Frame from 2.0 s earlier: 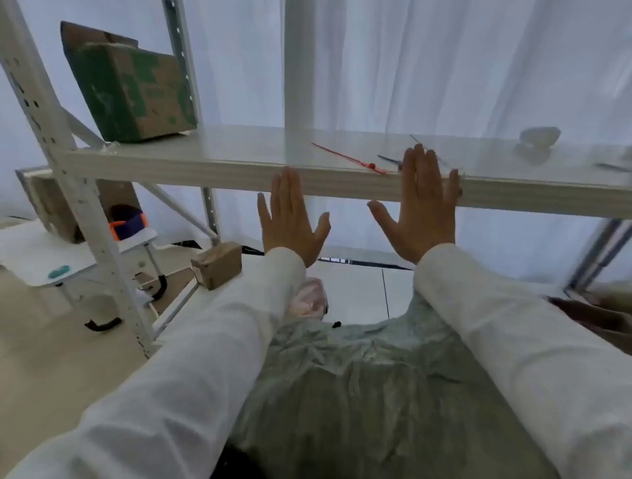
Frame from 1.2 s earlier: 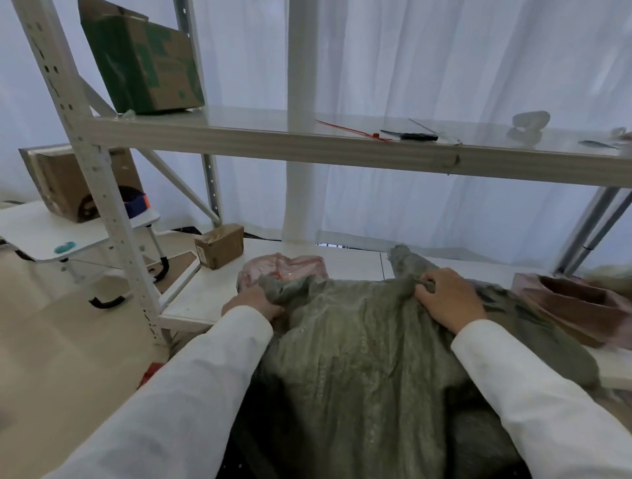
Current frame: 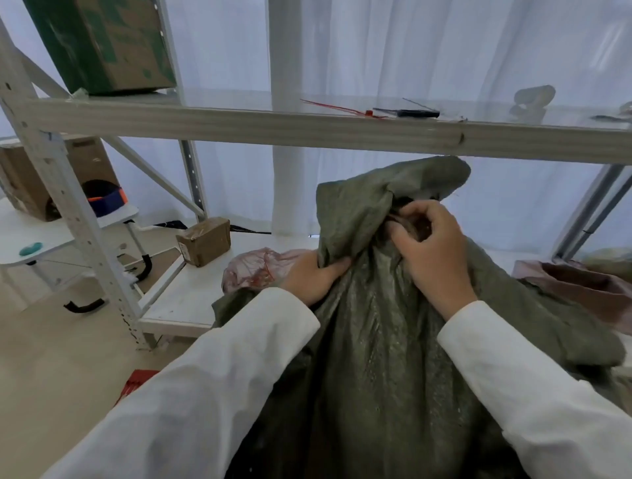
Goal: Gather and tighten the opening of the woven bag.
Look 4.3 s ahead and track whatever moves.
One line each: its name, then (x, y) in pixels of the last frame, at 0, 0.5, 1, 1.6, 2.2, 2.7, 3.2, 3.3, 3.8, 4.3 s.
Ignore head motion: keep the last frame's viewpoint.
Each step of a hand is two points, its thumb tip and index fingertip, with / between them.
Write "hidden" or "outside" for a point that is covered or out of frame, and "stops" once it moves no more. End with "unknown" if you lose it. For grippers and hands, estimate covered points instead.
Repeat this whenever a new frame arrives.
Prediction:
green woven bag: (380, 346) (390, 357) (395, 360) (406, 370) (406, 369) (406, 368) (407, 370) (405, 372) (409, 367) (425, 367)
left hand: (354, 255)/(350, 255) (400, 262)/(387, 236) (390, 269)/(384, 249) (423, 289)/(400, 284) (417, 275)/(403, 254) (409, 273)/(395, 257) (432, 293)/(410, 262) (442, 292)/(416, 262) (421, 272)/(405, 246) (437, 279)/(412, 256)
right hand: (390, 219)/(398, 214) (369, 240)/(357, 253) (354, 240)/(354, 240) (374, 233)/(368, 238) (392, 248)/(388, 267) (391, 223)/(392, 231) (400, 251)/(395, 263) (407, 231)/(398, 243) (400, 216)/(394, 224) (424, 255)/(426, 256)

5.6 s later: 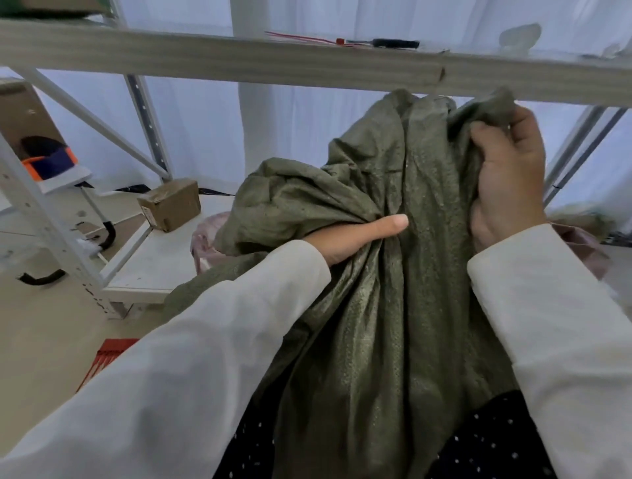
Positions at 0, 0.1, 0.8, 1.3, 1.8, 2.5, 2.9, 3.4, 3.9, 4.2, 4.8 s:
green woven bag: (390, 306) (388, 305) (369, 323) (367, 325) (365, 328) (373, 338) (361, 333) stops
left hand: (414, 216)/(399, 202) (416, 215)/(402, 204) (405, 199)/(373, 177) unknown
right hand: (471, 124)/(485, 114) (431, 130)/(440, 121) (339, 246)/(349, 172) unknown

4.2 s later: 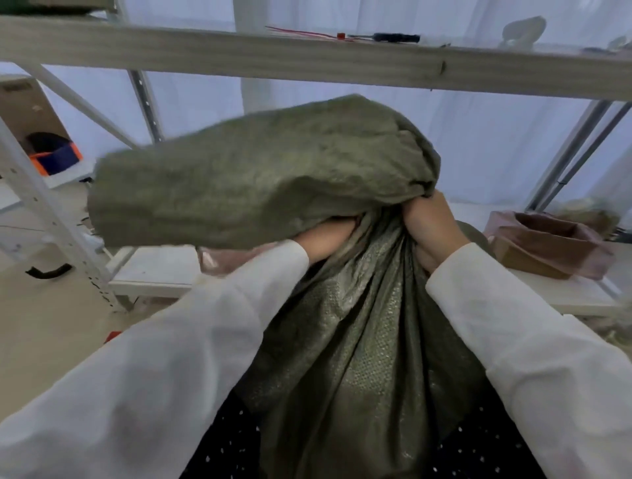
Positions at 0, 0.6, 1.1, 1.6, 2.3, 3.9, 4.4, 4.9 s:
green woven bag: (360, 321) (358, 325) (366, 333) (324, 315) (344, 303) (349, 308) (344, 316) (354, 307)
left hand: (357, 209)/(354, 196) (398, 231)/(385, 218) (378, 233)/(381, 217) (318, 202)/(306, 190) (329, 234)/(320, 208) (385, 243)/(372, 219) unknown
right hand: (387, 184)/(378, 184) (356, 185)/(347, 183) (358, 194)/(356, 206) (330, 183)/(338, 195) (352, 170)/(353, 177) (286, 200)/(298, 142) (272, 237)/(269, 215) (345, 270)/(358, 175)

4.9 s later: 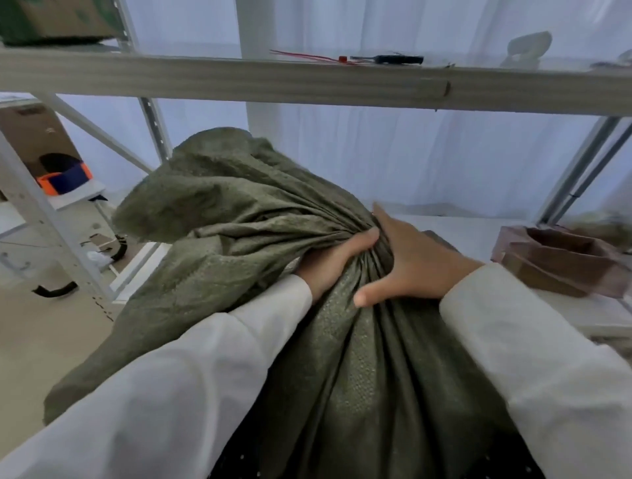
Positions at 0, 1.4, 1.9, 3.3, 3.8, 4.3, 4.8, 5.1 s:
green woven bag: (360, 341) (342, 352) (334, 358) (338, 356) (345, 352) (334, 365) stops
left hand: (380, 235)/(384, 224) (320, 282)/(327, 272) (313, 297)/(338, 275) (317, 268)/(314, 255) (320, 268)/(344, 236) (320, 237)/(343, 221) (320, 244)/(349, 215) (299, 252)/(346, 227)
right hand: (350, 304)/(363, 199) (309, 263)/(325, 256) (319, 259)/(328, 257) (314, 285)/(334, 277) (335, 276)/(324, 253) (320, 280)/(332, 276) (321, 258)/(331, 264) (317, 272)/(312, 254)

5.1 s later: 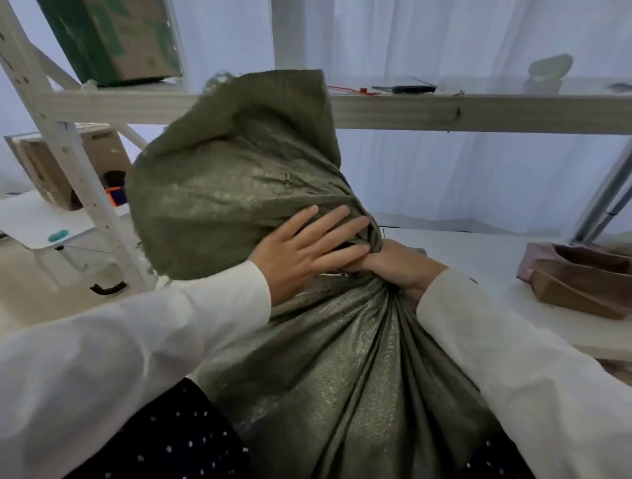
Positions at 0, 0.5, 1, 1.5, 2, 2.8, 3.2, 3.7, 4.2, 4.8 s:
green woven bag: (351, 351) (354, 356) (349, 359) (350, 360) (333, 375) (345, 367) (342, 366) (334, 363) (333, 361) (328, 373)
left hand: (319, 253)/(359, 232) (334, 246)/(363, 231) (331, 227)/(343, 216) (329, 295)/(360, 220) (302, 273)/(307, 267) (302, 299)/(340, 231) (289, 261)/(322, 218) (297, 243)/(333, 225) (294, 244)/(325, 209) (292, 266)/(295, 260)
right hand: (333, 270)/(330, 256) (332, 266)/(333, 256) (322, 267)/(331, 253) (330, 272)/(322, 262) (310, 295)/(313, 242) (317, 270)/(323, 261) (317, 273)/(321, 262) (306, 262)/(321, 253) (307, 269)/(316, 268) (296, 272)/(301, 244)

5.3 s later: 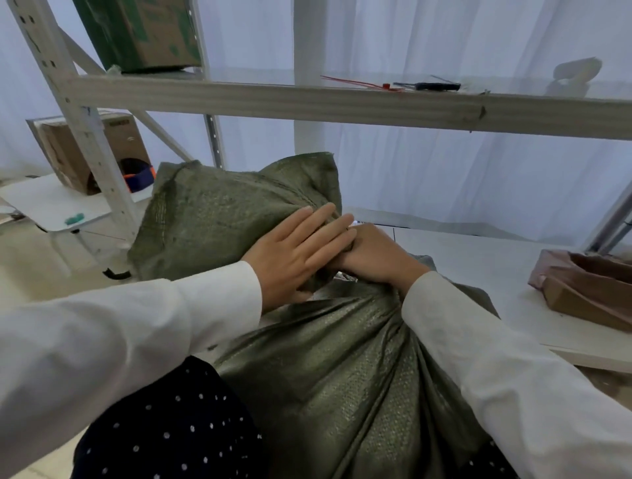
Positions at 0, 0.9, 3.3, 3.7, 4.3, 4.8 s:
green woven bag: (346, 365) (346, 367) (340, 355) (340, 352) (342, 367) (354, 372)
left hand: (308, 291)/(344, 225) (296, 275)/(301, 246) (186, 150)/(180, 138) (318, 265)/(356, 213) (328, 271)/(310, 267) (329, 289)/(324, 287)
right hand: (314, 259)/(323, 263) (306, 281)/(314, 262) (316, 240)/(324, 245) (320, 249)/(322, 254) (339, 288)/(350, 249) (352, 295)/(376, 266)

